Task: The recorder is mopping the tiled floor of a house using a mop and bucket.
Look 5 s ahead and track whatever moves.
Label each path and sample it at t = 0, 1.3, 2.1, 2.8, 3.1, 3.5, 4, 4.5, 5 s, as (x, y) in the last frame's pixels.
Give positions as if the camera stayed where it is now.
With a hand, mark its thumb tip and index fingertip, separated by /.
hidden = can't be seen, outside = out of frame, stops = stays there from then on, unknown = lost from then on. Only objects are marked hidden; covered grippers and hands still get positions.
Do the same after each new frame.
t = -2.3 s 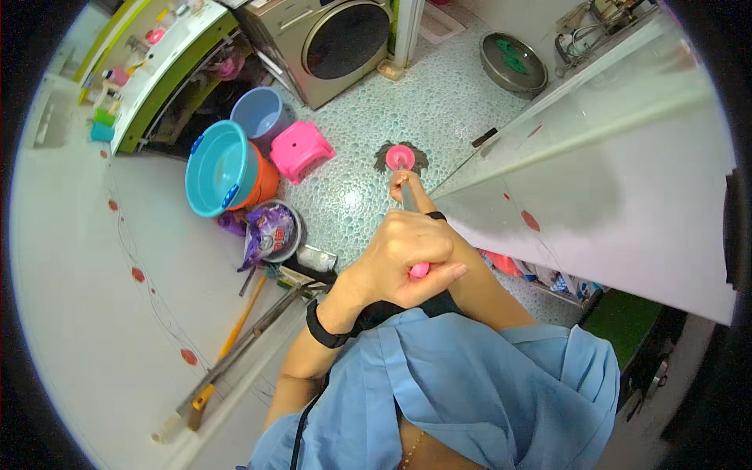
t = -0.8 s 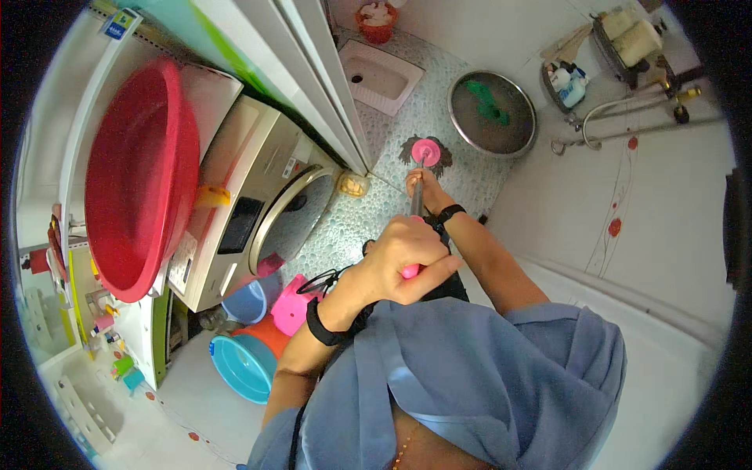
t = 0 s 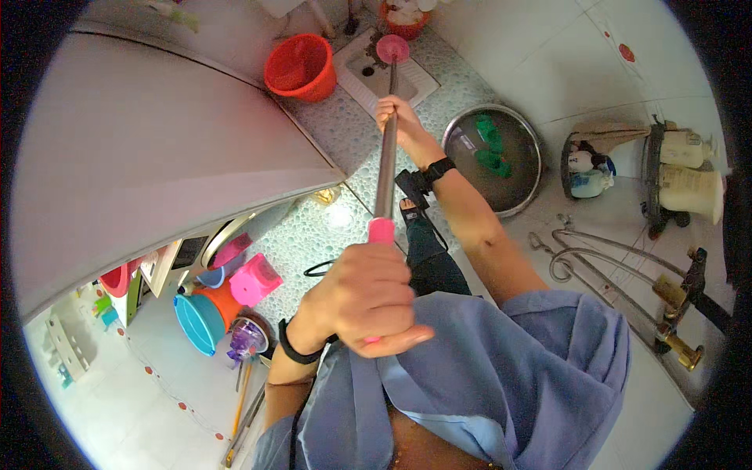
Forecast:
mop with pink head and metal pole: (389, 147) (386, 212) (339, 382) (316, 421) (301, 448) (316, 452) (351, 467) outside outside
left hand: (430, 326)/(380, 320) (334, 304)/(328, 310) outside outside outside outside outside outside outside
right hand: (383, 98)/(393, 104) (390, 182)/(392, 183) (361, 259)/(361, 259) (317, 338)/(316, 333) (311, 382)/(310, 379) (333, 391)/(334, 391) (352, 412)/(353, 413) (349, 429)/(347, 428) (323, 438)/(320, 436)

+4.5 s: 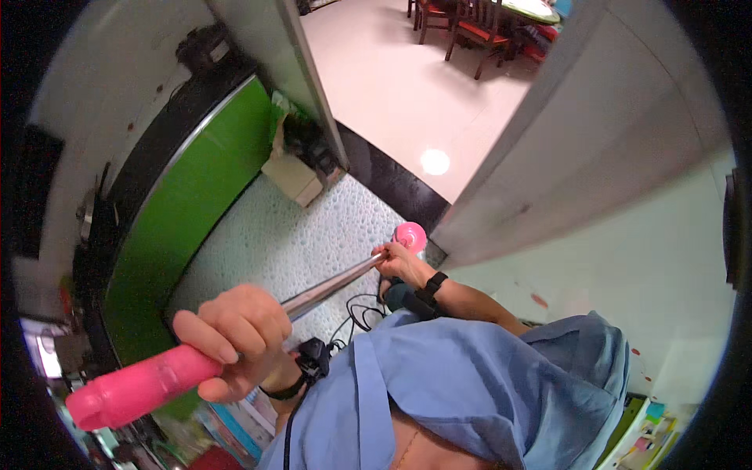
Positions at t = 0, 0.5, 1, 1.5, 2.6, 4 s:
mop with pink head and metal pole: (341, 280) (419, 238) (588, 195) (604, 197) (566, 179) (626, 215)
yellow plastic bucket: hidden (514, 210) (514, 210) (514, 210) (570, 216) (628, 229)
left hand: (215, 412)/(226, 353) (405, 336)/(386, 285) (686, 221)/(663, 197) (650, 205)/(641, 191) (604, 163)/(605, 153) (642, 213)/(645, 207)
right hand: (381, 245)/(384, 248) (423, 215)/(428, 223) (544, 180)/(547, 191) (575, 200)/(574, 200) (538, 185)/(537, 191) (611, 214)/(611, 217)

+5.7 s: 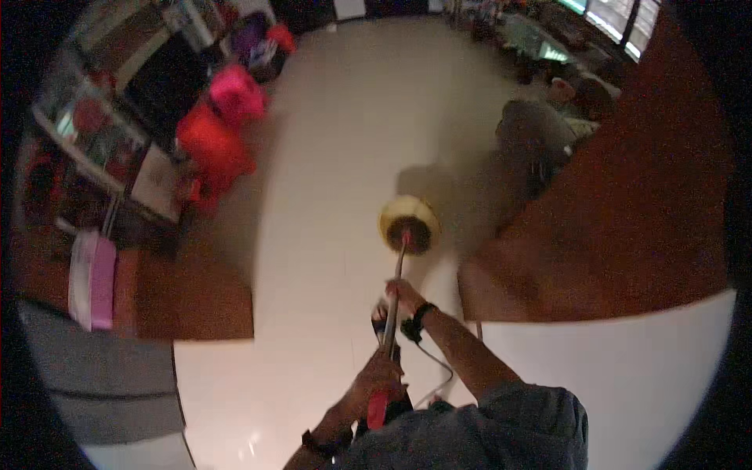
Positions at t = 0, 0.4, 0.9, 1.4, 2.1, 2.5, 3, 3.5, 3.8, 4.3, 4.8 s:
mop with pink head and metal pole: (394, 305) (376, 191) (385, 126) (374, 73) (375, 17) (342, 20) (352, 76) (378, 11) (389, 7) (360, 12) (346, 13)
yellow plastic bucket: (409, 224) (404, 170) (411, 157) (391, 115) stops
left hand: (404, 383)/(395, 384) (366, 233)/(357, 235) (378, 110)/(369, 117) (376, 57)/(363, 61) (372, 1)/(365, 8) (359, 20)/(355, 19) (330, 18)/(328, 26) (376, 3)/(369, 13) (393, 0)/(386, 7) (369, 12)/(364, 13) (354, 13)/(351, 15)
right hand: (388, 282)/(391, 286) (415, 192)/(411, 194) (582, 182)/(591, 192) (623, 174)/(633, 178) (633, 159)/(641, 166) (427, 114)/(420, 122) (383, 114)/(375, 117) (647, 143)/(648, 153) (658, 148)/(652, 153) (636, 148)/(644, 170) (630, 151)/(626, 154)

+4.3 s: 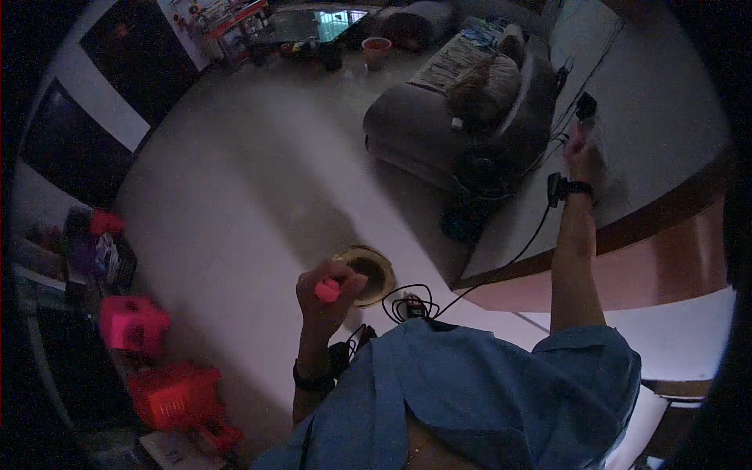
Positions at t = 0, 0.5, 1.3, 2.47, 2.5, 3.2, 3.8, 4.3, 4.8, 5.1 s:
mop with pink head and metal pole: (347, 283) (338, 302) (389, 264) (380, 273) (388, 264) (389, 259) (379, 219) (367, 242) (366, 303) (363, 305)
left hand: (359, 275)/(349, 278) (354, 298)/(347, 299) (376, 259)/(363, 262) (446, 249)/(429, 256) (462, 223)/(444, 230) (436, 231)/(427, 246) (395, 205)/(389, 214) (372, 247)/(370, 252) (391, 307)/(378, 311) (396, 321)/(380, 323)
right hand: (573, 141)/(581, 150) (568, 146)/(562, 147) (545, 158)/(544, 156) (380, 292)/(371, 294) (387, 284)/(379, 287) (405, 245)/(407, 249) (379, 239)/(383, 239) (383, 232)/(387, 229) (360, 295)/(365, 292) (356, 292)/(360, 291)

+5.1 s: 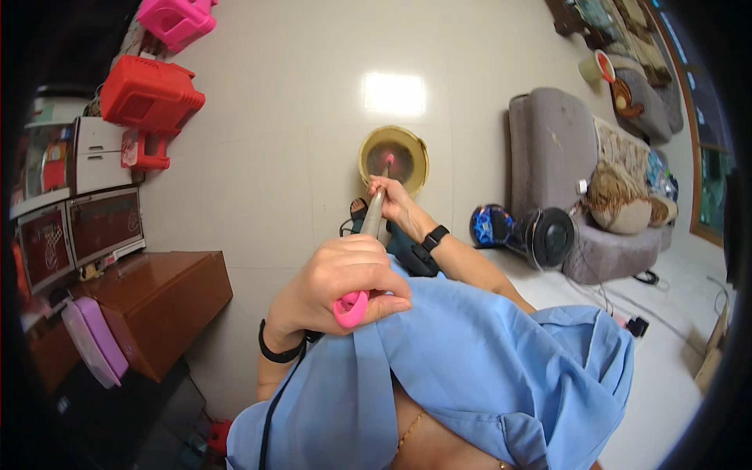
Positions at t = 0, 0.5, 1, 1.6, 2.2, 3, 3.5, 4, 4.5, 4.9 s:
mop with pink head and metal pole: (375, 211) (332, 246) (325, 284) (373, 173) (427, 30) outside outside outside outside hidden
yellow plastic bucket: (392, 160) (392, 160) (392, 160) (407, 108) (445, 23) (449, 3) stops
left hand: (407, 307)/(397, 297) (299, 429)/(297, 392) (280, 459)/(267, 424) (378, 303)/(343, 292) (454, 30)/(433, 21) outside outside unknown
right hand: (373, 176)/(376, 181) (349, 190)/(356, 198) (359, 210)/(369, 216) (382, 124)/(393, 132) (414, 29)/(423, 37) outside outside outside outside outside

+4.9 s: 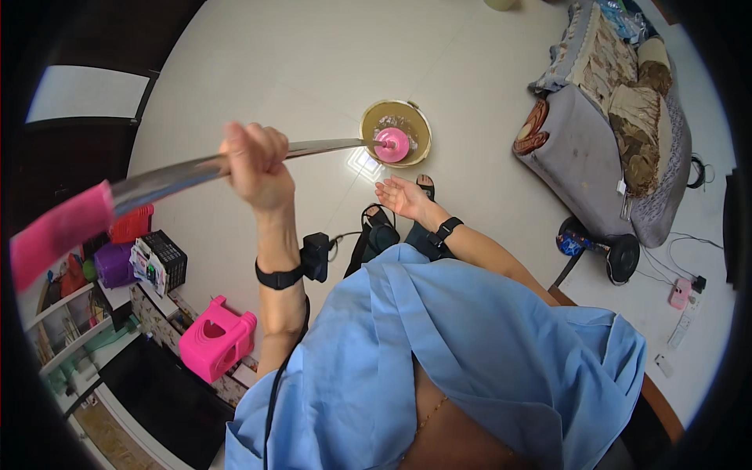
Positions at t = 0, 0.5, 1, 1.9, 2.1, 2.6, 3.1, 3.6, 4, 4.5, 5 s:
mop with pink head and metal pole: (300, 149) (280, 245) (330, 340) (303, 261) (308, 251) (324, 240) (343, 232) (350, 239) (354, 229) (391, 183) (387, 183)
left hand: (224, 131)/(252, 168) (113, 358)/(179, 337) outside/(246, 448) (334, 196)/(327, 179) (373, 175)/(363, 159) (393, 173)/(383, 166) (350, 74)/(354, 66) (377, 148)/(373, 164) (378, 168)/(380, 173) (391, 192)/(391, 182) (399, 192)/(398, 181)
right hand: (393, 175)/(386, 183) (389, 141)/(374, 150) (408, 145)/(407, 150) (384, 164)/(380, 174) (377, 167)/(374, 179) (378, 158)/(376, 171) (372, 168)/(377, 172) (363, 181)/(366, 187) (384, 205)/(379, 204) (415, 110)/(392, 130) (395, 128)/(395, 127)

